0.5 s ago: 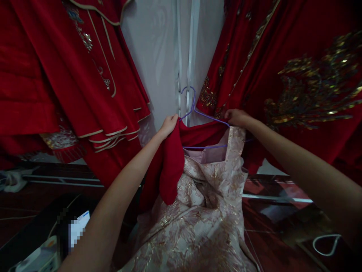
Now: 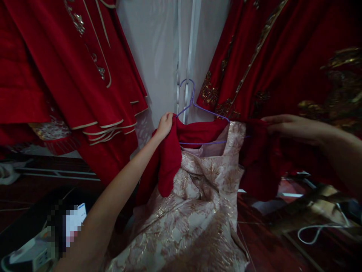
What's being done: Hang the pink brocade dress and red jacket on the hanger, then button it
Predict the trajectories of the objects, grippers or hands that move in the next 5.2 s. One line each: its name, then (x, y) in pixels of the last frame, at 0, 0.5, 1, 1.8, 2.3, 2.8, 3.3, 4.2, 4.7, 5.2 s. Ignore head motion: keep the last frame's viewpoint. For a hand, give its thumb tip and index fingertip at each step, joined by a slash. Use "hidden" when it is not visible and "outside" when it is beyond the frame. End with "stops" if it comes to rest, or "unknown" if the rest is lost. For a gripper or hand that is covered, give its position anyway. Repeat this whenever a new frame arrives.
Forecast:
red jacket with flower buttons: (195, 133) (193, 133) (192, 129) (193, 145) (194, 149) (194, 150) (195, 149) (194, 150) (193, 151) (193, 144)
left hand: (171, 113)/(173, 119) (178, 122)/(175, 122) (175, 143)/(175, 142) (190, 149)/(189, 145) (194, 148)/(194, 148) (195, 150)/(195, 150) (196, 148)/(196, 149) (195, 149)/(197, 149) (191, 148)/(193, 148) (180, 147)/(193, 148)

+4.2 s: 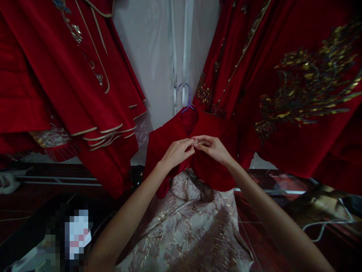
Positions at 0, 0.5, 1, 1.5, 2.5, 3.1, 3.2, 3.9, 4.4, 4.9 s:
left hand: (194, 149)/(195, 150) (189, 149)/(192, 149) (178, 149)/(191, 148) (182, 162)/(181, 158) (175, 162)/(172, 157) (174, 159)/(172, 156) (174, 159)/(172, 156) (173, 159)/(173, 157) (174, 160)/(173, 156) (167, 161)/(168, 158)
right hand: (196, 146)/(192, 140) (191, 167)/(197, 155) (210, 157)/(208, 157) (196, 162)/(197, 158) (180, 160)/(178, 156) (177, 156)/(173, 154) (177, 156)/(173, 154) (177, 156)/(174, 154) (177, 156)/(174, 154) (184, 158)/(179, 156)

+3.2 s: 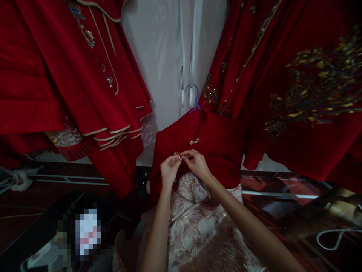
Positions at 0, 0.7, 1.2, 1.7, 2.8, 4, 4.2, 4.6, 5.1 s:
left hand: (182, 160)/(180, 156) (181, 160)/(180, 157) (182, 161)/(180, 157) (175, 161)/(176, 158) (183, 174)/(184, 169) (187, 173)/(184, 169) (187, 173)/(185, 170) (188, 171)/(185, 169) (179, 173)/(178, 170)
right hand: (185, 157)/(181, 155) (185, 156)/(181, 155) (185, 156)/(182, 155) (192, 159)/(187, 157) (202, 175)/(203, 173) (190, 169)/(189, 168) (190, 168)/(190, 167) (189, 168)/(189, 168) (202, 171)/(201, 170)

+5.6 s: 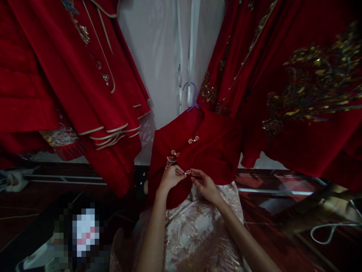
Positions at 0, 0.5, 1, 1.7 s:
left hand: (186, 175)/(184, 173) (188, 173)/(184, 172) (190, 168)/(189, 169) (176, 156)/(177, 154)
right hand: (192, 178)/(190, 170) (192, 178)/(191, 171) (196, 177)/(198, 173) (194, 186)/(194, 180)

